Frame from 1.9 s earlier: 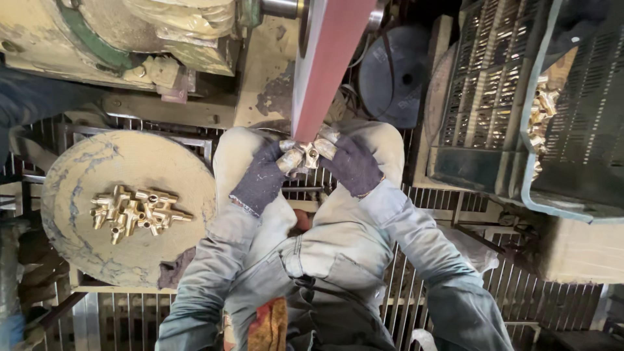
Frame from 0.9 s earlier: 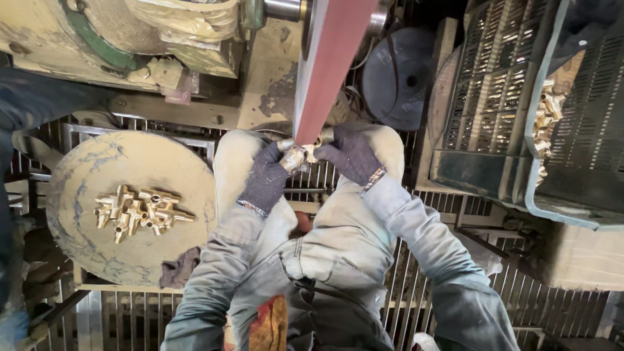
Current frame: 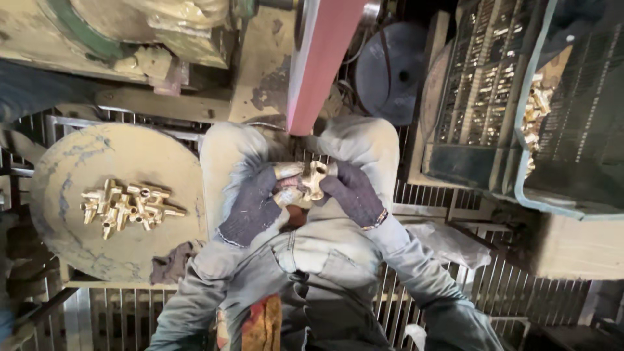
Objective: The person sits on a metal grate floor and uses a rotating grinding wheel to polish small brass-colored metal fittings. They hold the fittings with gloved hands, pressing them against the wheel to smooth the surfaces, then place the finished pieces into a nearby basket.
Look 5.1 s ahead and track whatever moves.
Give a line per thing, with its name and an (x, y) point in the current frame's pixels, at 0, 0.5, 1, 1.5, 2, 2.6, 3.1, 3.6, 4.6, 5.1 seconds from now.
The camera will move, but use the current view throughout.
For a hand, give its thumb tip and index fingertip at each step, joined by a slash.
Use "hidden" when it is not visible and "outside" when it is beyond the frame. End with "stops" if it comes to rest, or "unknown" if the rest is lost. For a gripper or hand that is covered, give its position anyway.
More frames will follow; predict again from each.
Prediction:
brass cross-shaped valve fitting: (315, 180) (304, 205) (307, 195) (306, 158) (304, 151) (305, 154) (305, 178) (304, 203) (309, 198) (299, 210)
left hand: (291, 194)/(296, 170) (290, 217)/(290, 192) (287, 202)/(295, 178) (292, 161)/(299, 152) (289, 156)/(294, 147) (288, 155)/(292, 147) (284, 189)/(289, 170) (283, 208)/(287, 189) (262, 221)/(271, 207) (275, 231)/(277, 209)
right hand: (324, 183)/(317, 182) (317, 205)/(326, 182) (317, 203)/(321, 191) (318, 164)/(320, 148) (310, 156)/(316, 138) (308, 140)/(317, 152) (308, 182)/(301, 170) (304, 211)/(304, 186) (317, 201)/(310, 182) (299, 217)/(296, 196)

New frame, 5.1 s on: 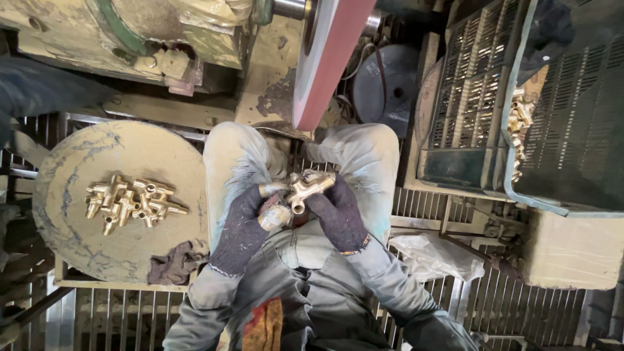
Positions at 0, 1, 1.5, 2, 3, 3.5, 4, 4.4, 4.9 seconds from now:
brass cross-shaped valve fitting: (309, 190) (298, 203) (298, 204) (298, 204) (305, 207) (306, 207) (321, 191) (317, 192) (317, 193)
left hand: (285, 211)/(286, 192) (283, 218)/(280, 193) (282, 220)/(281, 194) (283, 216)/(278, 191) (292, 214)/(291, 193) (295, 214)/(291, 194) (276, 199)/(284, 186) (291, 190)/(298, 184) (309, 212)/(308, 196)
right hand: (309, 196)/(305, 178) (303, 209)/(295, 187) (302, 209)/(296, 189) (296, 225)/(294, 188) (303, 226)/(304, 192) (304, 225)/(304, 191) (329, 194)/(323, 176) (324, 197)/(323, 172) (322, 199)/(325, 178)

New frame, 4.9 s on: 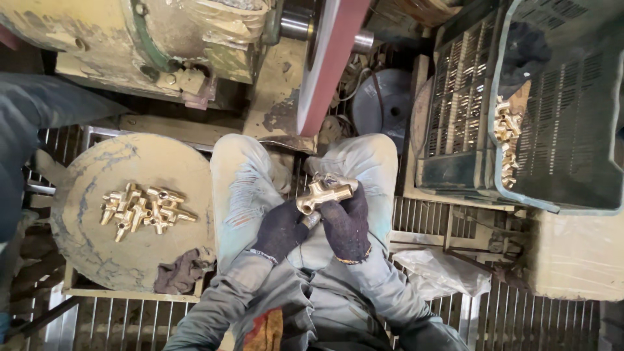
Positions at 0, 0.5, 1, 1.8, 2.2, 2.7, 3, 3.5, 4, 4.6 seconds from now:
brass cross-shaped valve fitting: (322, 196) (330, 179) (334, 164) (329, 152) (326, 139) (327, 129) (325, 131) (336, 167) (307, 201) (296, 193)
left hand: (315, 217)/(313, 201) (314, 221)/(310, 215) (313, 214)/(308, 209) (312, 212)/(306, 202) (293, 211)/(281, 205) (296, 204)/(285, 201) (296, 204)/(288, 198) (286, 208)/(290, 195) (269, 207)/(268, 201) (269, 203)/(266, 180)
right hand: (327, 202)/(329, 182) (338, 183)/(334, 165) (339, 167)/(335, 152) (333, 157)/(329, 146) (330, 145)/(325, 129) (334, 138)/(325, 122) (332, 138)/(322, 122) (340, 171)/(333, 159) (300, 210)/(309, 195) (288, 199)/(299, 186)

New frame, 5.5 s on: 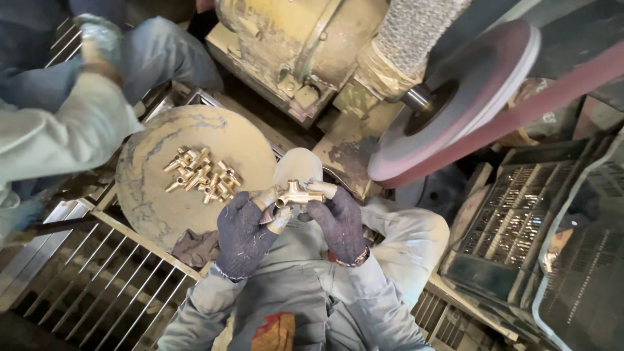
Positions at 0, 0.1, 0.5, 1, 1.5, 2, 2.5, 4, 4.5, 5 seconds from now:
brass cross-shaped valve fitting: (297, 196) (299, 194) (306, 185) (308, 161) (298, 151) (300, 150) (297, 150) (259, 109) (262, 119) (260, 120)
left hand: (288, 212)/(276, 189) (292, 210)/(280, 187) (301, 202)/(288, 180) (305, 212)/(295, 194) (285, 203)/(287, 188) (283, 194)/(284, 183) (286, 188)/(284, 181) (235, 133)/(213, 107) (253, 137)/(233, 115) (275, 153)/(251, 95)
right hand: (313, 205)/(309, 187) (316, 204)/(314, 187) (328, 194)/(327, 178) (324, 172)/(323, 154) (300, 164)/(305, 150) (299, 162)/(305, 148) (296, 159)/(300, 144) (273, 123)/(276, 111) (275, 130)/(278, 124) (268, 133)/(275, 126)

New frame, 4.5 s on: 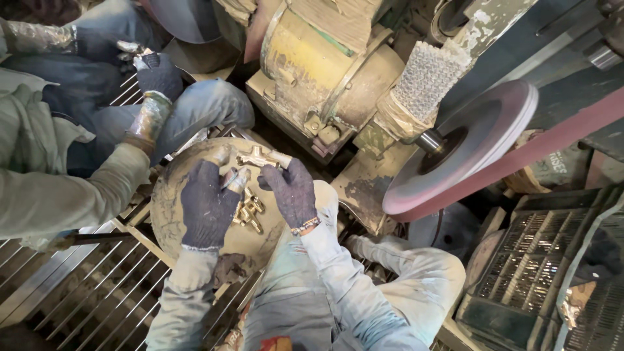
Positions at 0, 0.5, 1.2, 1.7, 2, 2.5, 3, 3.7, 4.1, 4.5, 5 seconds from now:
brass cross-shaped valve fitting: (255, 159) (250, 164) (204, 152) (206, 133) (87, 2) stops
left hand: (246, 174)/(229, 153) (266, 190)/(247, 137) (280, 225)/(275, 221) (260, 202)/(256, 185) (207, 158)/(172, 121) (260, 177)/(256, 174) (254, 207)/(257, 194) (256, 214)/(259, 206) (229, 193)/(225, 178) (157, 80)/(123, 49) (304, 193)/(299, 173)
right hand: (267, 168)/(269, 162) (260, 170)/(267, 163) (238, 148)/(243, 141) (227, 138)/(239, 123) (254, 160)/(260, 144) (271, 216)/(269, 204) (272, 220)/(270, 212) (268, 224)/(273, 204) (268, 221)/(272, 208) (269, 219)/(273, 212) (271, 222)/(272, 216)

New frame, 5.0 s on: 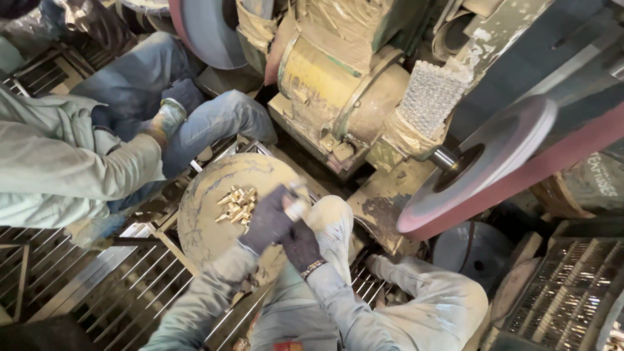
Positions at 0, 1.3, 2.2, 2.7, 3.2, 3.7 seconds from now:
left hand: (307, 203)/(304, 184) (165, 61)/(146, 51) (235, 141)/(229, 129) (316, 227)/(306, 217) (321, 225)/(315, 203) (321, 223)/(315, 205)
right hand: (281, 233)/(283, 227) (271, 236)/(271, 224) (270, 231)/(270, 220) (280, 242)/(280, 232) stops

